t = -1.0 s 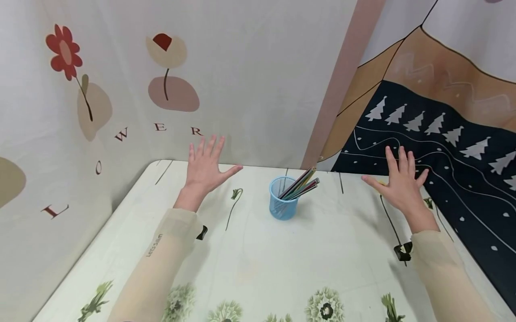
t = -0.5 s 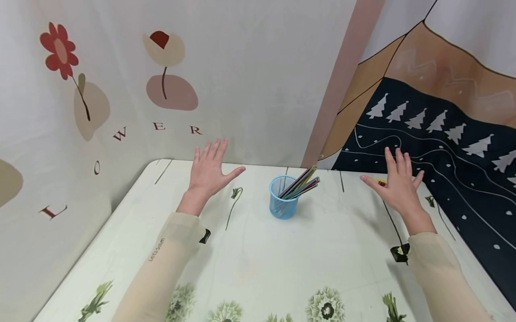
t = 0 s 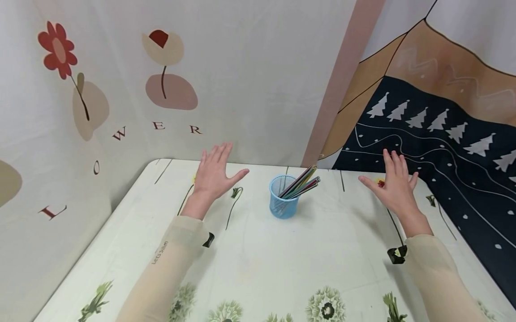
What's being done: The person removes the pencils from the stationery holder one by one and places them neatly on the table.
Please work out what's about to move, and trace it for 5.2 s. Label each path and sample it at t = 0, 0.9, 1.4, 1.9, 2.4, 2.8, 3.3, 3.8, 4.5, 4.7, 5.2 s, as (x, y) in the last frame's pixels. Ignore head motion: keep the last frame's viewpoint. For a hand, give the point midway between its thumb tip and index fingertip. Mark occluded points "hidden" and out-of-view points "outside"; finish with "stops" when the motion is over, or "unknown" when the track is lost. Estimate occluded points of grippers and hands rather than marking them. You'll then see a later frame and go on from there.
left hand: (231, 157) (240, 166) (245, 170) (252, 173) (260, 175) (266, 178) (267, 181) (267, 183) unknown
right hand: (367, 162) (356, 167) (346, 170) (336, 174) (323, 176) (314, 178) (309, 180) (307, 183) (306, 184) (308, 182) (313, 175)

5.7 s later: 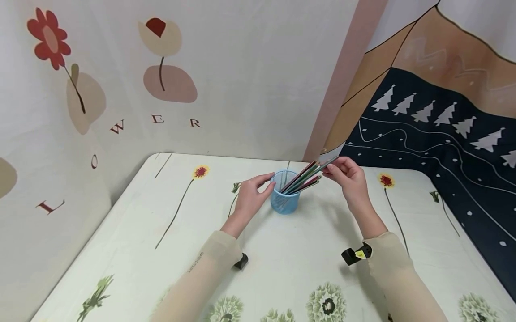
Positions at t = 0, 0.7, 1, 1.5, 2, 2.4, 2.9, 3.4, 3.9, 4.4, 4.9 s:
teal pencil: (311, 175) (317, 167) (320, 164) (324, 162) (329, 169) (335, 175) (342, 181) (342, 185) (340, 190) (338, 193) (335, 198)
right hand: (323, 164) (332, 154) (335, 149) (339, 146) (345, 148) (347, 152) (348, 156) (346, 160) (343, 162) (338, 167) (334, 172)

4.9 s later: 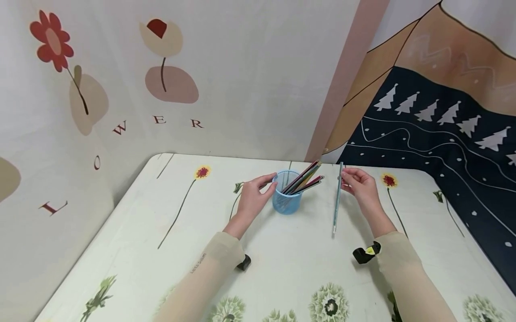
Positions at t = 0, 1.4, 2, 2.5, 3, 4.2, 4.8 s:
teal pencil: (338, 199) (332, 208) (331, 210) stops
right hand: (336, 172) (326, 185) (324, 188) (323, 189) (322, 190) (323, 188) (323, 182)

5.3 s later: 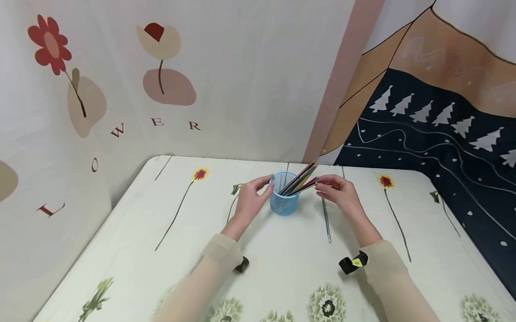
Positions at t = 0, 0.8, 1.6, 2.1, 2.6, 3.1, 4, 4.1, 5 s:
teal pencil: hidden (302, 187) (312, 177) (315, 172) (322, 166) (331, 174) (343, 192) (344, 193) (343, 206)
right hand: (312, 181) (305, 183) (316, 169) (326, 161) (335, 152) (342, 150) (346, 165) (346, 166) (339, 178)

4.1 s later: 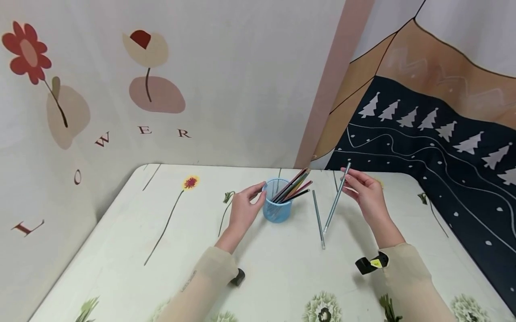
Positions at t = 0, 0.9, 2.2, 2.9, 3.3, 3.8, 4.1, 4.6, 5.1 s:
teal pencil: (336, 199) (336, 211) (331, 215) (329, 217) stops
right hand: (337, 171) (330, 183) (324, 190) (322, 192) (320, 194) stops

